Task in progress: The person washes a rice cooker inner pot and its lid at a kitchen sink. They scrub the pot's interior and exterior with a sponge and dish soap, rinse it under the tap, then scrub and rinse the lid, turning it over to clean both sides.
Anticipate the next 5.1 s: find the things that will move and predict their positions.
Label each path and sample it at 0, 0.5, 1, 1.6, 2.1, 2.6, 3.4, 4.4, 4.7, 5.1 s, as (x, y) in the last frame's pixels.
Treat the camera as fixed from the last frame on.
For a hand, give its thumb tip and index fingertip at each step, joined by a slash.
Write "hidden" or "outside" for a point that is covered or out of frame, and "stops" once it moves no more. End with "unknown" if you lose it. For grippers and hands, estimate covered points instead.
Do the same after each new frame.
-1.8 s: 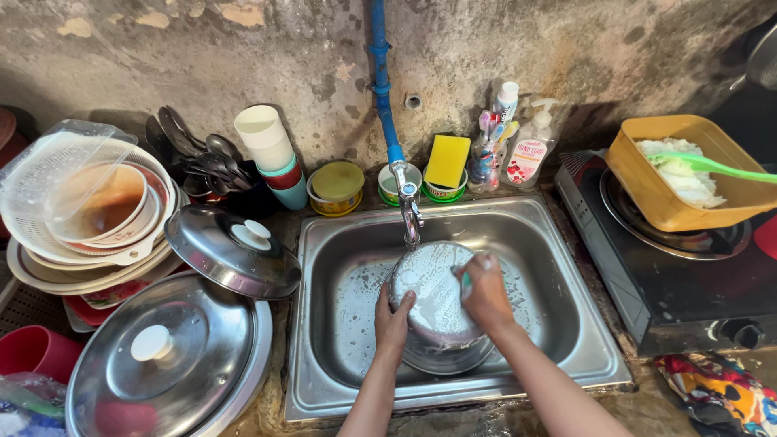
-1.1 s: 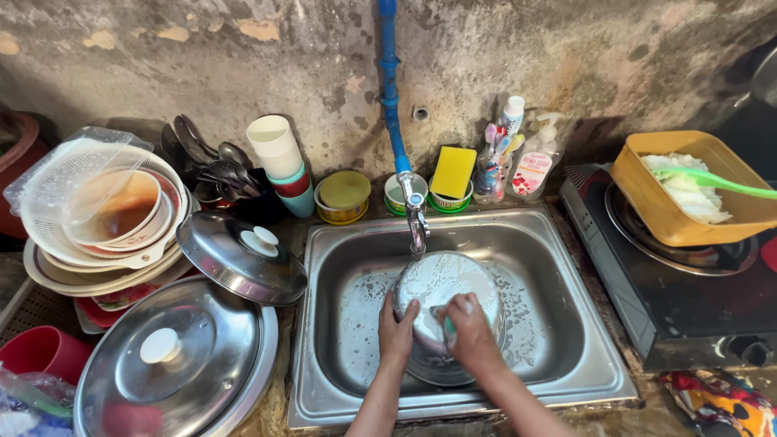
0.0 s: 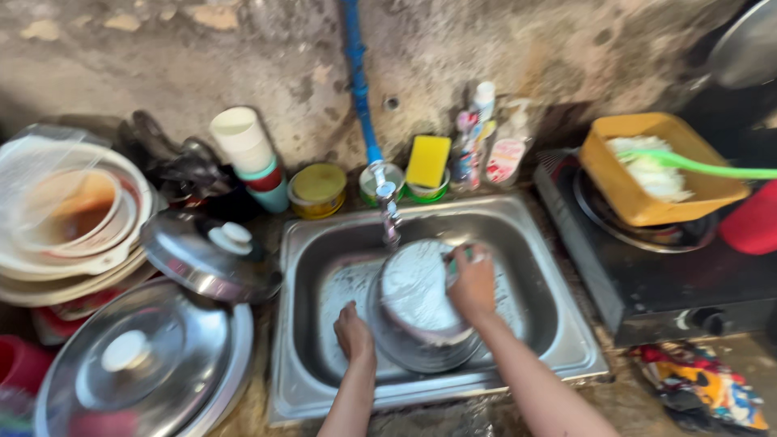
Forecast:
metal rice cooker inner pot: (427, 301) (417, 298) (417, 304) (420, 293) (407, 306) (399, 307) (400, 307) (392, 301) (405, 296) (407, 299)
green soapy scrub sponge: (458, 259) (478, 285) (454, 259) (443, 300) (415, 267) (431, 251) (430, 244) (451, 296) (426, 309) (430, 303)
left hand: (356, 303)/(361, 306) (364, 291)/(375, 291) (370, 276)/(382, 284) (386, 271)/(389, 280) (381, 285)/(379, 288) (368, 282)/(366, 289) (348, 288)/(359, 294) (344, 327)/(359, 308) (356, 325)/(372, 306) (363, 327)/(374, 304)
right hand: (451, 263)/(452, 252) (467, 273)/(475, 272) (435, 258)/(435, 252) (434, 290)/(434, 276) (407, 258)/(413, 245) (415, 249)/(417, 247) (425, 247)/(422, 243) (442, 283)/(446, 272) (424, 295)/(428, 292) (422, 285)/(429, 276)

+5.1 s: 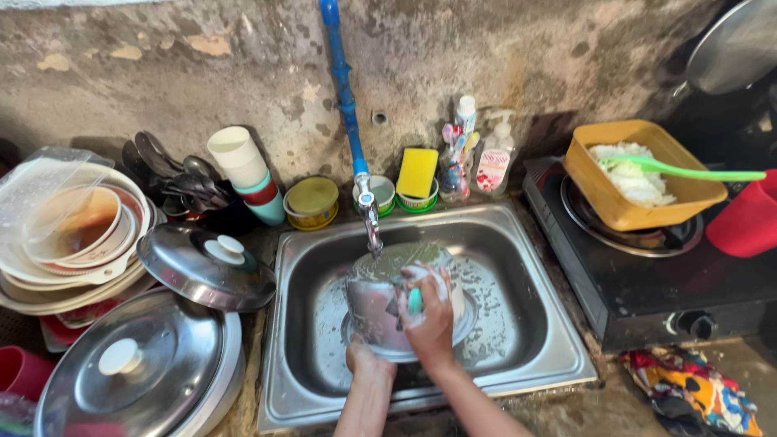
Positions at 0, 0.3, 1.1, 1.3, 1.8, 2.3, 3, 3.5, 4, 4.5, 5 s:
green soapy scrub sponge: (413, 300) (428, 280) (444, 275) (423, 281) (423, 257) (420, 266) (411, 255) (413, 277) (418, 291) (404, 286) (412, 268)
left hand: (358, 327)/(369, 305) (357, 333)/(368, 314) (361, 309)/(376, 300) (379, 298)/(392, 289) (378, 302)/(390, 293) (383, 294)/(392, 287) (380, 298)/(391, 291) (383, 301)/(393, 292) (358, 295)/(382, 290) (400, 315)/(393, 293) (393, 313)/(403, 303)
right hand: (405, 283)/(411, 274) (418, 273)/(423, 263) (430, 275)/(437, 271) (414, 267)/(423, 253) (408, 267)/(420, 261) (405, 265)/(420, 255) (396, 266)/(413, 257) (398, 274)/(415, 262) (403, 297)/(420, 270) (406, 279)/(417, 253) (405, 274)/(414, 251)

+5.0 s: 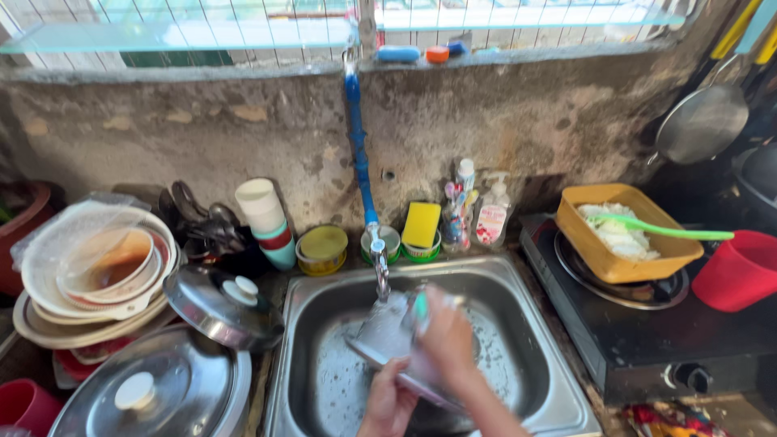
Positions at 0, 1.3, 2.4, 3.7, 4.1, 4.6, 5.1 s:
metal rice cooker inner pot: (404, 347) (423, 341) (469, 332) (483, 332) stops
small steel lid with white knob: (225, 307) (225, 307) (225, 307) (335, 335) (344, 340) (367, 350) (377, 350)
green soapy scrub sponge: (420, 308) (491, 310) (517, 316) (396, 266) (408, 306) (411, 299) (431, 290)
left hand: (401, 354)/(410, 345) (420, 330)/(431, 325) (483, 370)/(468, 338) (337, 330)/(336, 325) (347, 335)/(346, 329) (373, 342)/(371, 329) (391, 362)/(391, 355)
right hand: (414, 314)/(422, 293) (477, 299)/(488, 298) (503, 300)/(511, 298) (383, 268)/(386, 247) (399, 301)/(402, 288) (402, 303)/(401, 293) (417, 287)/(424, 277)

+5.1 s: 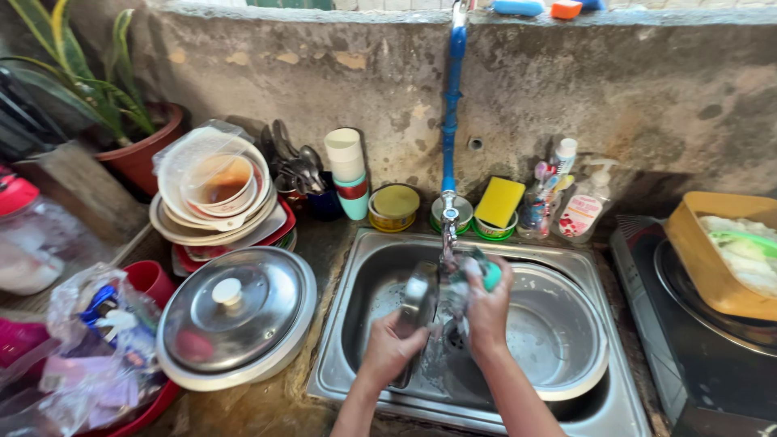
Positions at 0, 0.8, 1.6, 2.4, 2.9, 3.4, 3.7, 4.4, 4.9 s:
small steel lid with white knob: (416, 318) (443, 331) (444, 333) (430, 347) (430, 354) (433, 342) (434, 341) (436, 346) (445, 347)
green soapy scrub sponge: (484, 273) (477, 325) (464, 313) (457, 299) (453, 299) (455, 294) (455, 292) (450, 303) (465, 299)
left hand: (428, 332)/(429, 326) (462, 379)/(453, 372) (462, 376)/(455, 364) (448, 374)/(444, 365) (445, 374)/(442, 370) (456, 371)/(448, 368) (448, 367)/(443, 369) (456, 371)/(447, 375) (461, 375)/(458, 374)
right hand: (471, 267)/(481, 259) (469, 307)/(470, 295) (462, 305)/(465, 285) (446, 310)/(447, 294) (442, 314)/(445, 300) (443, 301)/(451, 288) (443, 293)/(448, 279) (445, 307)/(450, 296) (453, 300)/(460, 290)

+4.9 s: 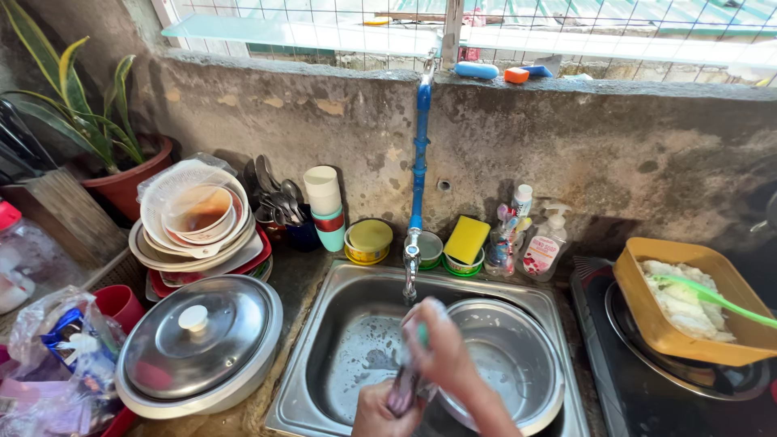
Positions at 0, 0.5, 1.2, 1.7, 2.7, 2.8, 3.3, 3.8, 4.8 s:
small steel lid with white knob: (409, 378) (409, 381) (391, 385) (381, 374) (400, 374) (405, 376) (406, 374) (414, 375) (392, 369)
green soapy scrub sponge: (421, 330) (429, 331) (407, 344) (406, 329) (413, 316) (423, 310) (417, 309) (431, 307) (412, 322)
left hand: (421, 406)/(419, 404) (415, 418)/(399, 426) (410, 405)/(400, 410) (396, 407)/(395, 395) (399, 419)/(399, 410) (398, 422)/(403, 411) (402, 412)/(398, 405) (409, 420)/(411, 405) (401, 397)/(399, 397)
right hand: (410, 331)/(417, 322) (416, 321)/(420, 321) (393, 347)/(401, 341) (399, 337)/(407, 329) (398, 308)/(407, 334) (410, 298)/(424, 326) (401, 302)/(410, 321) (415, 300)/(428, 319) (401, 323)/(411, 306)

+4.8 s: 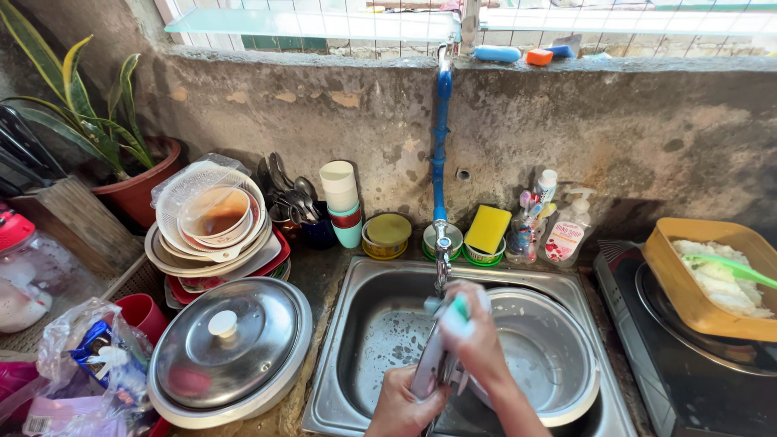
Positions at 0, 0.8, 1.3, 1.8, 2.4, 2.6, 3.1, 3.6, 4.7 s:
small steel lid with white knob: (436, 362) (429, 366) (439, 370) (430, 371) (430, 364) (441, 360) (437, 356) (433, 353) (422, 354)
green soapy scrub sponge: (455, 313) (445, 336) (470, 315) (447, 337) (446, 321) (476, 294) (462, 294) (446, 299) (422, 361)
left hand: (447, 390)/(445, 390) (443, 392)/(434, 398) (439, 397)/(437, 386) (440, 396)/(444, 390) (433, 395)/(436, 388) (434, 399)/(440, 388) (430, 399)/(439, 387) (432, 394)/(437, 382) (438, 384)/(442, 375)
right hand: (445, 314)/(453, 296) (434, 340)/(425, 327) (461, 327)/(462, 294) (442, 331)/(440, 320) (432, 329)/(433, 320) (464, 288)/(466, 284) (441, 306)/(437, 294) (432, 306)/(429, 288) (407, 356)/(406, 352)

